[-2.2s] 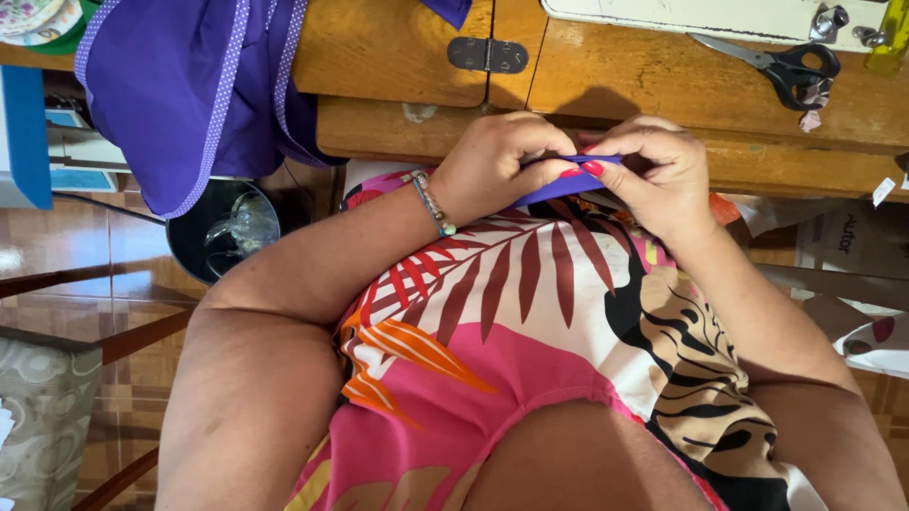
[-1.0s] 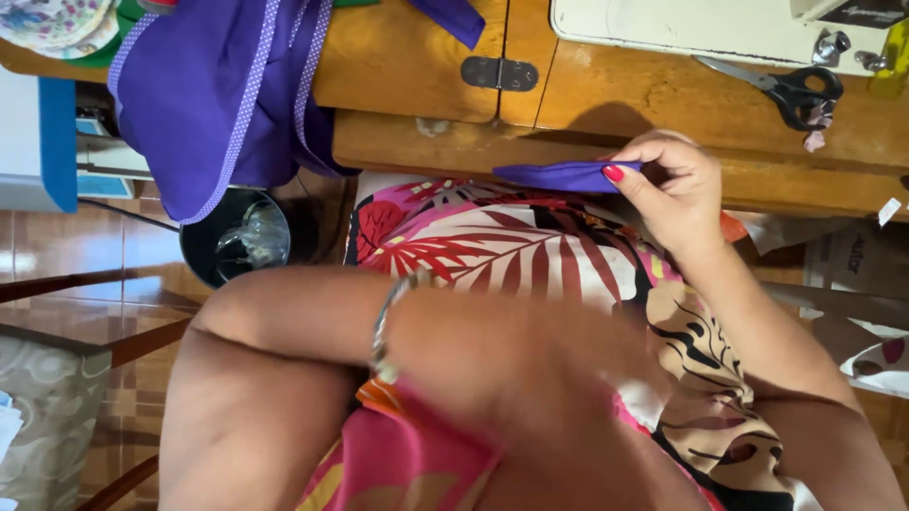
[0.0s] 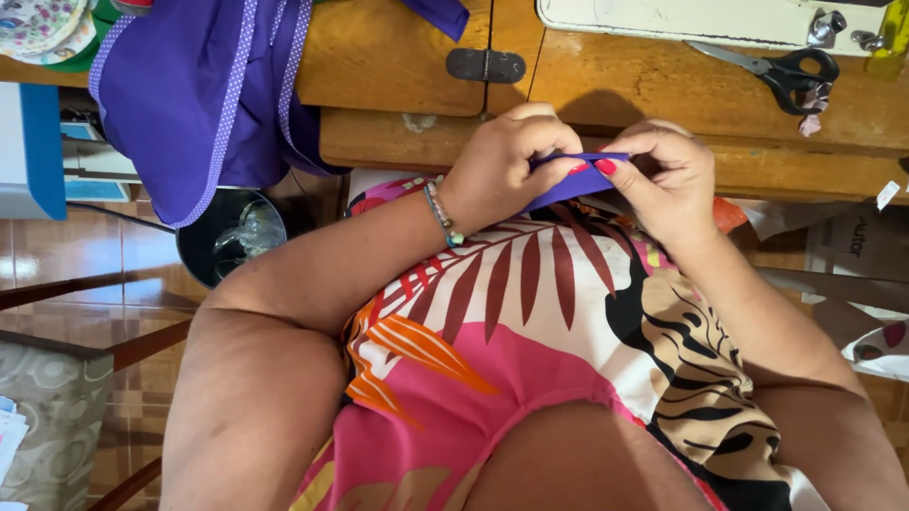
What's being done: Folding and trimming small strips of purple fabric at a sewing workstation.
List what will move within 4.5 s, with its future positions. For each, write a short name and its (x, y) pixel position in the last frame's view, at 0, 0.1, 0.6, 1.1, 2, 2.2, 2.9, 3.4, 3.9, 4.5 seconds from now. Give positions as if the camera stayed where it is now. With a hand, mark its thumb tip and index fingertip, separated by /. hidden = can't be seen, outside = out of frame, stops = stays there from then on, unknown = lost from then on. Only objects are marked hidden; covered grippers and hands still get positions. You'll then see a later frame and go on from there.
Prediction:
short purple fabric strip: (579, 182) (580, 182) (577, 183) (577, 179) (572, 132) (570, 115) (589, 81) (583, 71) (585, 73) (594, 86)
short purple fabric strip: (438, 13) (438, 13) (438, 13) (438, 13) (438, 13) (438, 13) (438, 13) (438, 13) (438, 13) outside
left hand: (582, 162)/(577, 154) (580, 159)/(578, 155) (578, 163)/(574, 162) (577, 158)/(589, 155) (526, 104)/(541, 95) (524, 64)/(547, 75) (534, 58)/(558, 49) (536, 44)/(552, 30) (532, 52)/(552, 44) outside
right hand: (597, 159)/(605, 152) (599, 159)/(607, 155) (593, 161)/(602, 157) (590, 161)/(599, 147) (637, 124)/(642, 124) (626, 119)/(632, 121) (664, 57)/(661, 55) (651, 58)/(652, 64) (658, 60)/(658, 63) (664, 64)/(669, 64)

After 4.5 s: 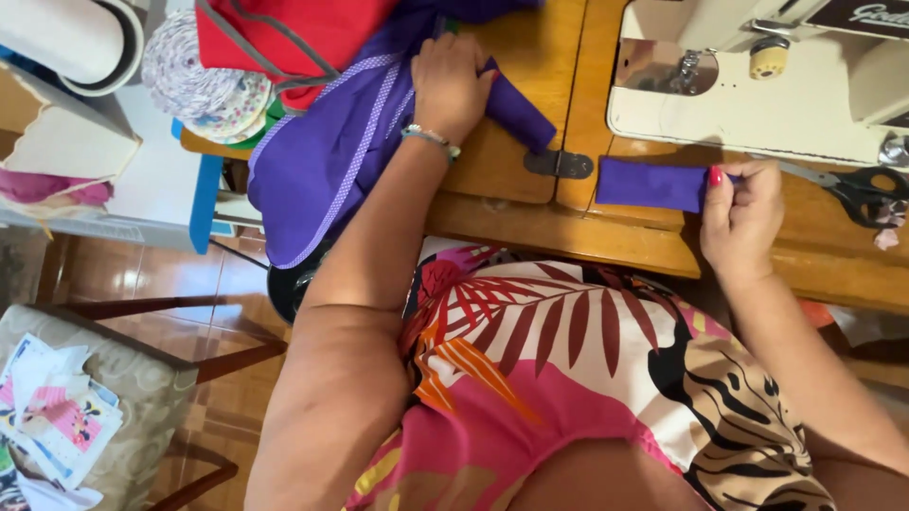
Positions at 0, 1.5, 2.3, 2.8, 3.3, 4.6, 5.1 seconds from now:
short purple fabric strip: (656, 186) (685, 172) (672, 203) (835, 198) outside outside outside
short purple fabric strip: (514, 108) (647, 203) (657, 220) (800, 243) outside hidden hidden
long purple fabric strip: hidden hidden hidden hidden hidden (737, 254) (696, 224)
left hand: (494, 74)/(475, 71) (633, 162)/(620, 154) (646, 191)/(638, 181) (643, 188)/(665, 148) (654, 186)/(660, 183) (733, 154)/(691, 185) (581, 172)/(591, 129)
right hand: (725, 173)/(730, 173) (732, 171)/(733, 161) (690, 214)/(690, 189) (832, 225)/(840, 221) outside (763, 268)/(741, 249) (816, 259)/(810, 263)

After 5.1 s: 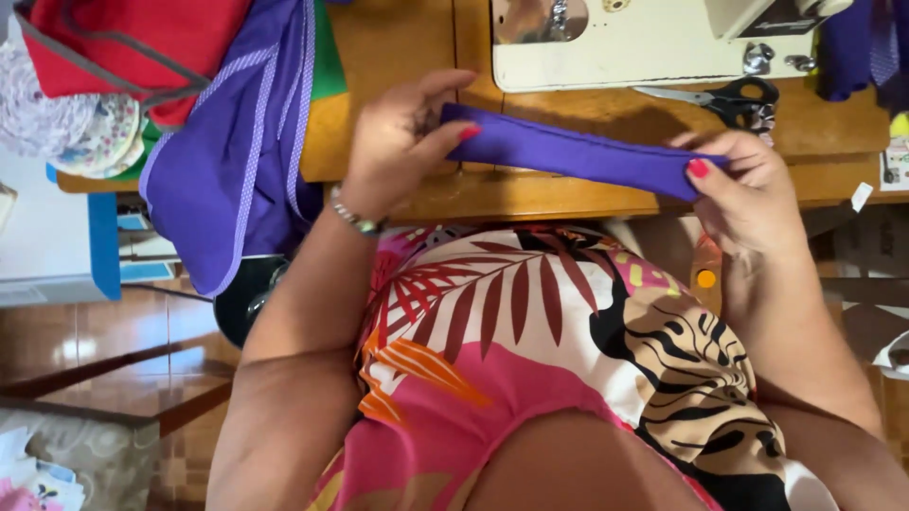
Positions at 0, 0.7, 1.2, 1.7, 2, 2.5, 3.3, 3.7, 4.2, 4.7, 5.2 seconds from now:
long purple fabric strip: (585, 155) (518, 151) (518, 153) (503, 161) (538, 144) (569, 208) (558, 199) (551, 193) (543, 203) (548, 196) (537, 172)
left hand: (472, 127)/(469, 82) (469, 68)/(491, 43) (440, 63)/(442, 54) (479, 61)/(476, 21) (531, 95)/(553, 50) (547, 164)/(561, 133) (543, 187)/(567, 156) (533, 171)/(555, 134) (540, 184)/(564, 138) (549, 186)/(562, 155) (508, 142)/(508, 159)
right hand: (694, 164)/(690, 169) (562, 300)/(602, 323) (589, 244)/(596, 240) (516, 325)/(496, 305) (526, 245)/(522, 251) (553, 191)/(577, 172) (560, 171)/(598, 147) (560, 170)/(566, 148) (553, 175)/(562, 153) (553, 173)/(570, 164) (571, 208)/(585, 173)

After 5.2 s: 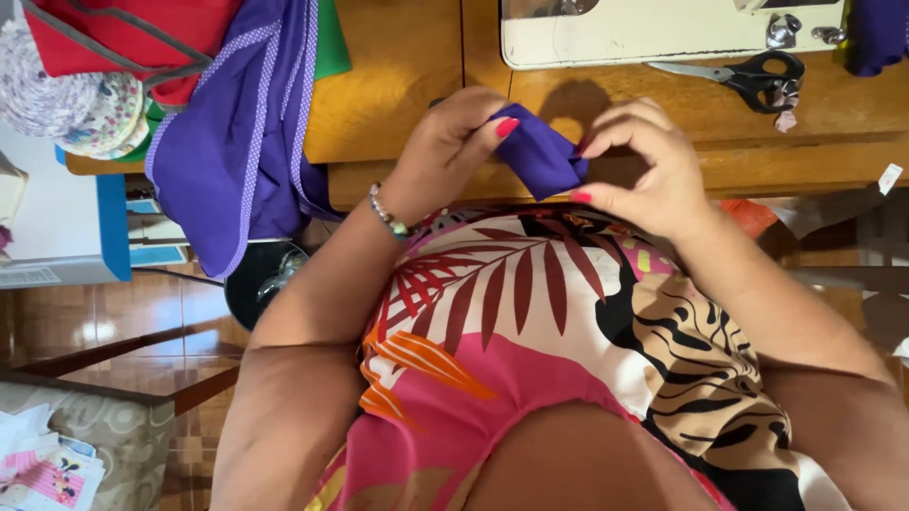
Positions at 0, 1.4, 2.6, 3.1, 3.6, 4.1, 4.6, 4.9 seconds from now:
long purple fabric strip: (541, 153) (545, 164) (548, 165) (550, 134) (548, 164) (515, 180) (499, 170) (487, 163)
black-handled scissors: (731, 75) (731, 75) (731, 75) (731, 75) (731, 75) (715, 68) (735, 125) (692, 167)
left hand: (510, 122)/(510, 140) (526, 129)/(529, 131) (498, 119)/(496, 128) (474, 117)/(482, 120) (585, 184)/(550, 150) (546, 169)/(528, 166) (524, 136)/(522, 143) (506, 125)/(517, 130)
right hand: (577, 191)/(591, 155) (552, 194)/(598, 213) (575, 185)/(584, 187) (600, 120)/(636, 97) (557, 169)/(586, 147) (729, 66)/(719, 50) (759, 155)/(753, 104) (692, 227)/(669, 204)

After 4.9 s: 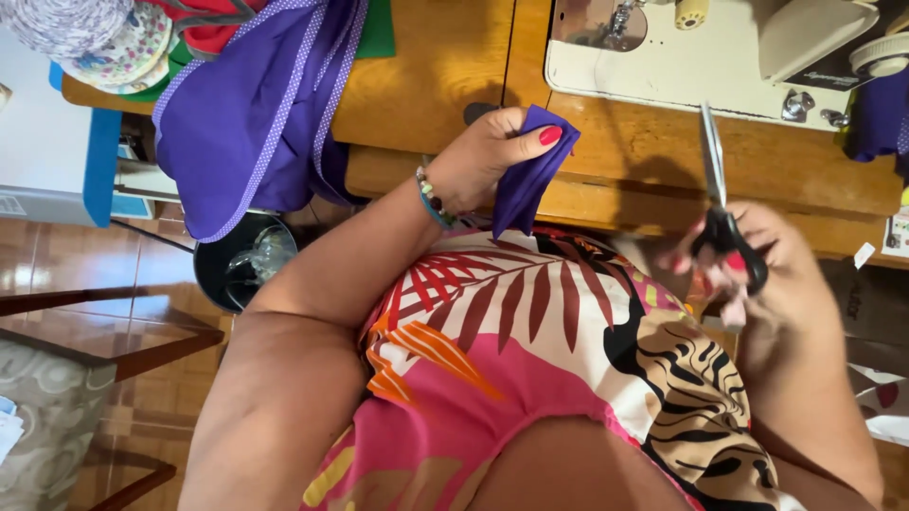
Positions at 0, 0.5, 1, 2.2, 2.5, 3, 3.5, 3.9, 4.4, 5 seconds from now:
long purple fabric strip: (530, 172) (536, 170) (548, 171) (544, 191) (544, 192) (553, 199) (559, 205) (561, 205) (533, 177) (491, 151)
black-handled scissors: (717, 210) (647, 233) (646, 226) (625, 225) (619, 223) (613, 220) (612, 215) (617, 210) (668, 222) (836, 236)
left hand: (558, 138)/(564, 145) (565, 134)/(570, 149) (580, 151)/(585, 156) (588, 189)/(555, 196) (585, 193)/(550, 199) (592, 201)/(554, 207) (612, 208)/(564, 219) (611, 206)/(585, 221) (566, 166)/(552, 167) (521, 141)/(509, 142)
right hand: (716, 266)/(697, 241) (706, 282)/(628, 268) (708, 264)/(619, 255) (680, 254)/(602, 257) (660, 267)/(588, 254) (652, 272)/(581, 239) (646, 270)/(585, 232) (652, 267)/(588, 233) (628, 277)/(642, 219) (792, 270)/(811, 245)

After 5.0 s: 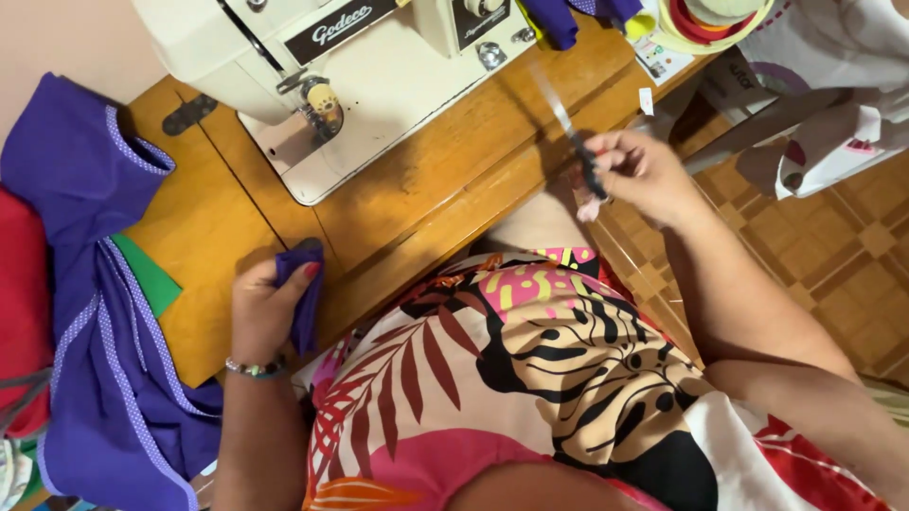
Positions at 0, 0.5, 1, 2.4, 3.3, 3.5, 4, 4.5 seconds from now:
long purple fabric strip: (303, 291) (302, 294) (320, 270) (343, 310) (349, 276) (348, 277) (342, 286) (350, 261)
black-handled scissors: (575, 142) (605, 72) (547, 97) stops
left hand: (318, 263)/(311, 272) (313, 269)/(313, 265) (296, 232)/(309, 253) (315, 274)/(328, 289) (346, 292)/(329, 281) (341, 295)/(325, 289) (300, 293)/(305, 287) (232, 245)/(169, 229)
right hand: (588, 176)/(588, 143) (622, 101)/(624, 64) (564, 217)/(533, 224) (365, 302)/(363, 270) (358, 276)/(365, 261) (352, 276)/(354, 245) (354, 272)/(358, 258) (367, 235)/(366, 225)

